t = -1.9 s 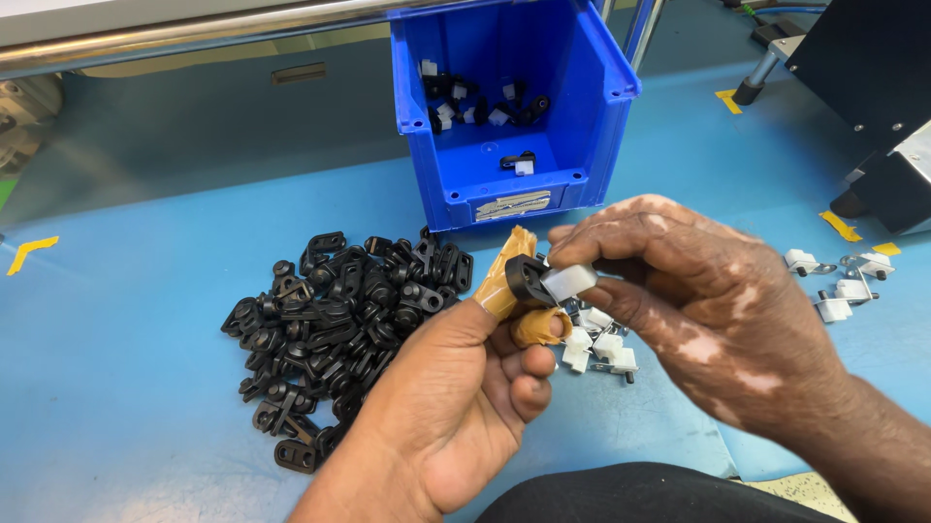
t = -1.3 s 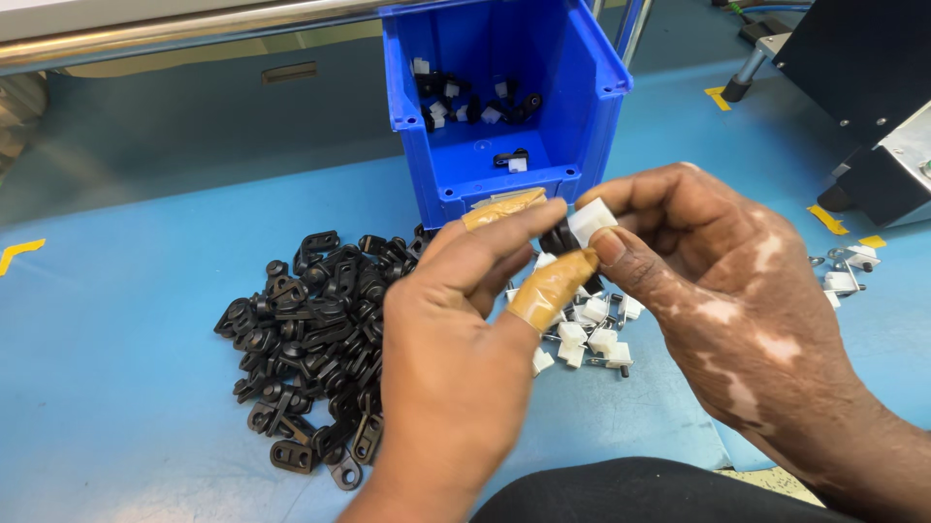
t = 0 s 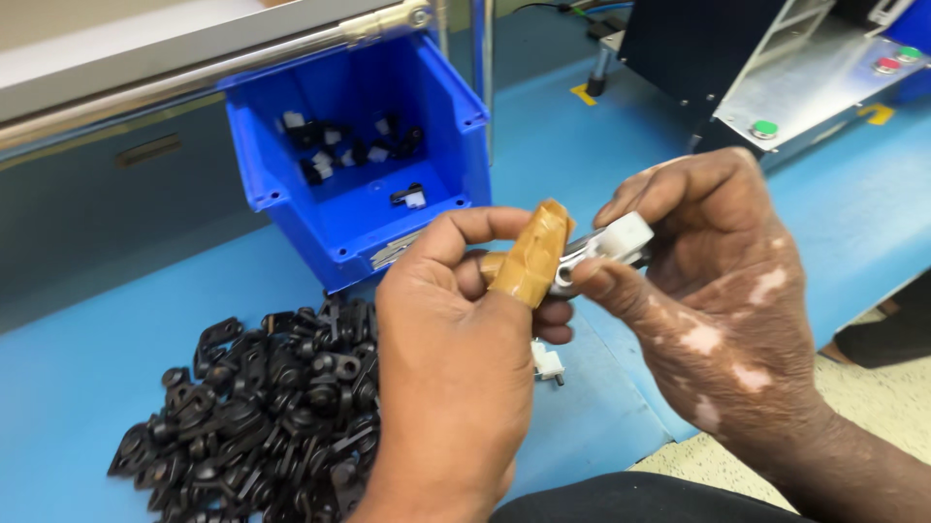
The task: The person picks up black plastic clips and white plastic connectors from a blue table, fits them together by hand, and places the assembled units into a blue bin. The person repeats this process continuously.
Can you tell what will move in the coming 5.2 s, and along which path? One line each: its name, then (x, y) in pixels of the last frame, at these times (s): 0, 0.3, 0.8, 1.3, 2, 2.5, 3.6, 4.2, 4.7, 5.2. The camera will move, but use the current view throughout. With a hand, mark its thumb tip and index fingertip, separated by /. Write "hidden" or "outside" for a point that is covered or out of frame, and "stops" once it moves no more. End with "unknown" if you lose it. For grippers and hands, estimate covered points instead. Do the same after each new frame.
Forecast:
black plastic clip: (564, 276) (598, 235) hidden hidden (428, 356) (441, 314) (325, 245) stops
white plastic connector: (621, 240) (667, 218) (590, 223) (532, 280) (449, 349) (460, 339) (339, 244) stops
black plastic clip: hidden hidden hidden hidden hidden hidden (364, 338) (435, 309) (431, 320) (412, 284)
white plastic connector: hidden hidden hidden hidden hidden hidden (452, 332) (439, 274) (427, 281) (426, 264)
left hand: (557, 233)/(542, 226) (582, 206)/(555, 179) (530, 209)/(489, 170) (463, 238)/(447, 210) (429, 265)/(439, 232) (425, 270)/(433, 235) (353, 400)/(354, 325) (397, 322)/(395, 278) (395, 292)/(432, 294) (389, 310)/(379, 250)
right hand: (589, 276)/(647, 216) (591, 236)/(607, 196) (556, 244)/(574, 195) (494, 299)/(512, 246) (464, 386)/(502, 282) (473, 377)/(516, 275) (457, 352)/(458, 331) (453, 309)/(446, 254) (447, 307)/(416, 271) (434, 307)/(429, 231)

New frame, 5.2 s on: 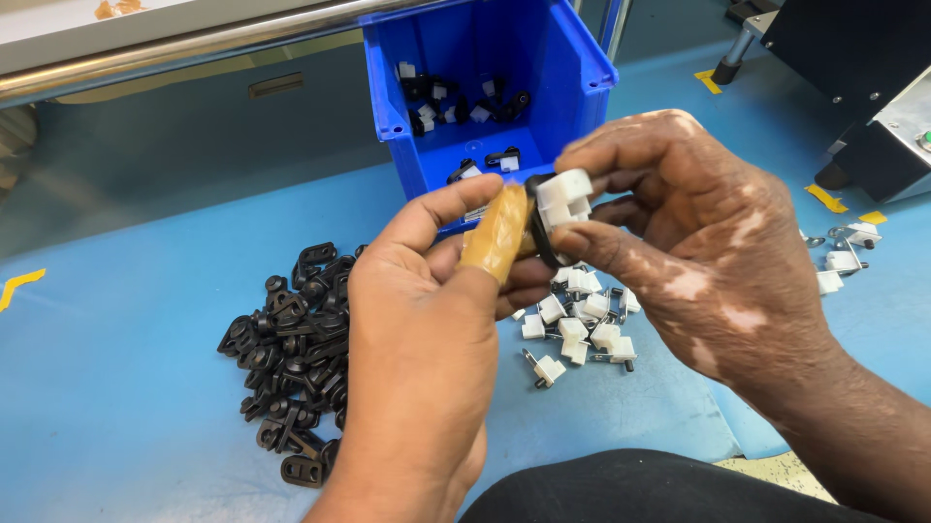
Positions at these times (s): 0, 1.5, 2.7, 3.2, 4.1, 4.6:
black plastic clip: (538, 221) (591, 176) (628, 182) (570, 243) hidden hidden
white plastic connector: (564, 199) (658, 176) (610, 243) (576, 262) hidden hidden
bunch of white plastic connectors: (844, 253) (844, 253) (844, 253) (844, 253) (844, 253) (716, 232)
left hand: (508, 244)/(503, 188) (563, 164)/(545, 131) (563, 230)/(571, 156) (561, 170)/(542, 166) (469, 353)/(474, 326) (630, 379)/(616, 283)
right hand: (565, 242)/(572, 168) (599, 193)/(615, 137) (574, 303)/(642, 205) (563, 310)/(622, 189) (803, 278)/(904, 248) (689, 222)/(726, 184)

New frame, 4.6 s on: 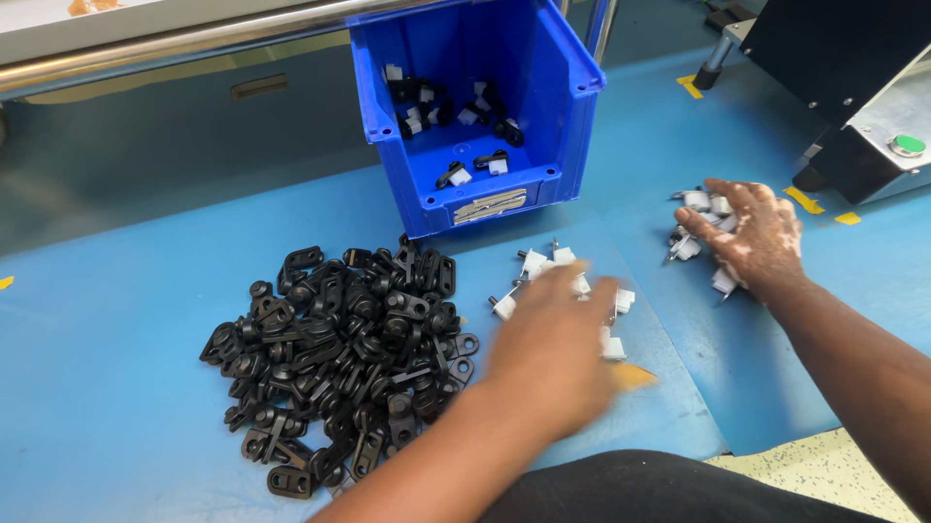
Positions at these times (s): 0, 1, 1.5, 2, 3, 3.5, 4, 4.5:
bunch of white plastic connectors: (707, 232) (571, 293) (582, 309) stops
black plastic clip: hidden hidden (462, 271) (533, 314) (559, 293) (536, 283) (540, 215) (544, 217)
white plastic connector: hidden hidden (559, 261) (577, 234) (543, 238) (565, 228) (608, 172) (633, 207)
left hand: (623, 379)/(607, 284) (459, 307)/(471, 265) (435, 311)/(445, 278) (507, 314)/(511, 281) (523, 284)/(514, 231) (520, 237)/(514, 207) (515, 169)/(514, 161) (542, 184)/(520, 161)
right hand: (675, 223)/(710, 186) (559, 275)/(558, 249) (564, 276)/(553, 256) (578, 256)/(560, 236) (569, 266)/(549, 231) (560, 270)/(585, 202) (582, 222)/(629, 135) (559, 220)/(586, 172)

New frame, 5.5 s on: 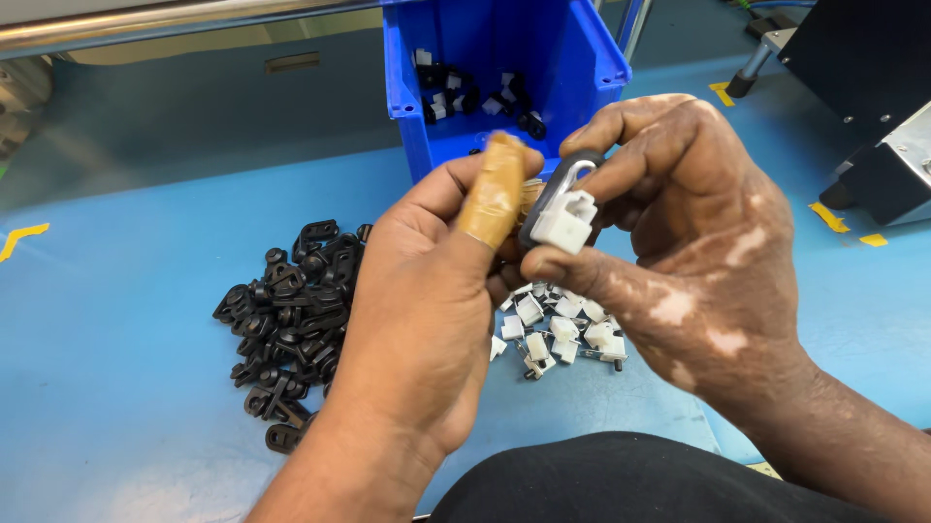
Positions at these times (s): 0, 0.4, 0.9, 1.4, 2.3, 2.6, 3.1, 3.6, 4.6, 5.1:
black plastic clip: (553, 192) (505, 126) hidden hidden hidden hidden hidden hidden hidden hidden
white plastic connector: (564, 221) (504, 148) hidden hidden hidden hidden hidden hidden hidden hidden
black plastic clip: hidden hidden (377, 284) (439, 255) (558, 245) (544, 236) hidden hidden (551, 212) (613, 220)
white plastic connector: hidden hidden (519, 281) (561, 258) (550, 203) (566, 200) (624, 198) (669, 197) (587, 236) (585, 273)
left hand: (496, 173)/(533, 179) (410, 283)/(395, 265) (389, 285)/(387, 268) (426, 264)/(429, 228) (535, 248)/(531, 194) (505, 258)/(502, 196) (554, 220)/(559, 167) (558, 219)/(546, 171) (518, 184)/(513, 155) (585, 211)/(571, 182)
right hand: (525, 276)/(575, 186) (519, 238)/(533, 177) (526, 301)/(513, 281) (562, 268)/(541, 250) (554, 222)/(541, 188) (566, 237)/(572, 168) (581, 226)/(627, 145) (594, 231)/(616, 195) (589, 279)/(608, 226) (564, 331)/(635, 242)

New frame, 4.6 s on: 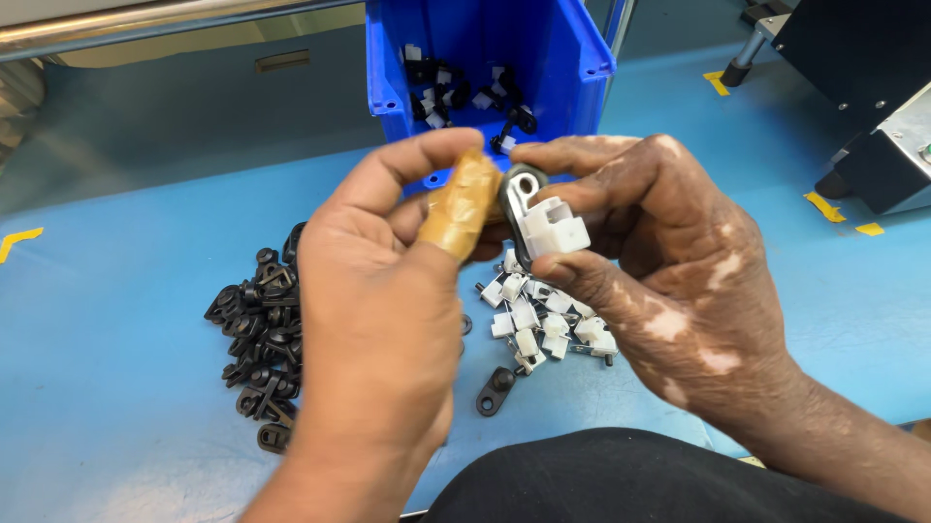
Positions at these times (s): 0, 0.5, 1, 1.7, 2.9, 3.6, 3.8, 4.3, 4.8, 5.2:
black plastic clip: (516, 206) (579, 213) hidden hidden hidden hidden hidden hidden hidden hidden
white plastic connector: (553, 230) (553, 267) (558, 349) hidden hidden hidden hidden hidden hidden hidden
black plastic clip: hidden hidden hidden (412, 328) (396, 291) (464, 258) (471, 257) (498, 193) (517, 241) (539, 234)
white plastic connector: hidden hidden hidden hidden (512, 268) (504, 232) (506, 238) (534, 166) (551, 187) (581, 185)
left hand: (481, 178)/(479, 148) (548, 204)/(538, 174) (444, 272)/(441, 254) (400, 347)/(407, 309) (358, 263)/(390, 265) (433, 249)/(470, 257) (452, 243)/(477, 253) (511, 226)/(487, 145) (478, 220)/(478, 177) (510, 217)/(511, 164)
right hand: (555, 274)/(576, 219) (532, 327)/(602, 235) (537, 357)/(521, 289) (541, 370)/(522, 343) (501, 274)/(492, 263) (517, 261)/(506, 206) (516, 249)/(496, 214) (532, 204)/(531, 157) (543, 245)/(576, 163) (545, 228)/(606, 148)

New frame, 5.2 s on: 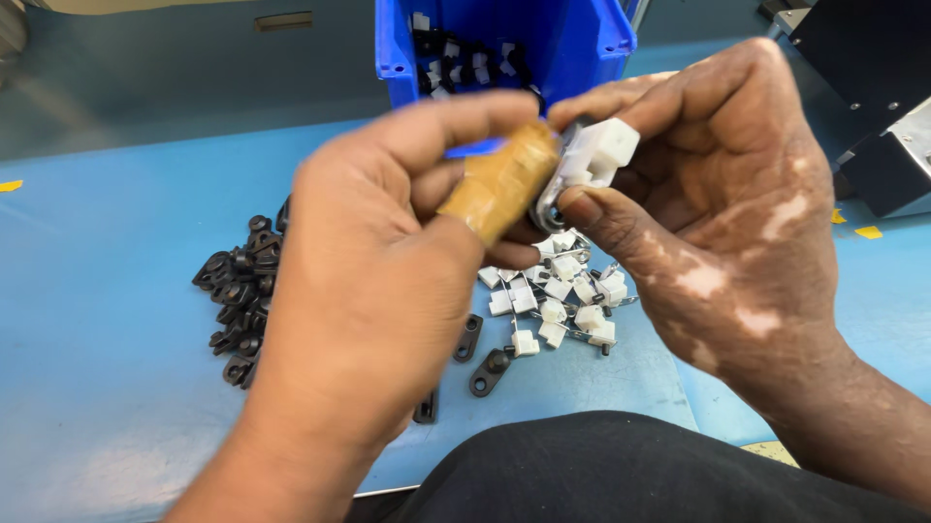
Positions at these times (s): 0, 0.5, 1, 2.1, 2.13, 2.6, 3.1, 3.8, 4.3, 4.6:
black plastic clip: (550, 203) (554, 166) (558, 127) (705, 158) (701, 162) (519, 55) (477, 112) stops
white plastic connector: (599, 153) (637, 144) (648, 120) (700, 226) (699, 231) (502, 60) (469, 106) (469, 106) (469, 106) hidden
black plastic clip: hidden hidden hidden hidden hidden hidden (446, 295) (490, 258) (536, 249) (528, 153)
white plastic connector: hidden hidden hidden hidden hidden hidden (514, 269) (528, 236) (543, 206) (581, 157)
left hand: (520, 185)/(524, 132) (547, 150)/(537, 123) (513, 137)/(502, 98) (591, 197)/(575, 152) (579, 205)/(563, 161) (414, 358)/(403, 323) (465, 304)/(456, 274) (466, 265)/(493, 263) (511, 228)/(524, 212) (527, 214)/(507, 114)
right hand: (558, 195)/(627, 116) (585, 187)/(667, 107) (590, 162)/(592, 112) (606, 284)/(675, 179) (592, 298)/(646, 189) (573, 212)/(574, 169) (526, 285)/(527, 271) (538, 254)/(540, 210) (552, 231)/(548, 197) (583, 219)/(573, 145)

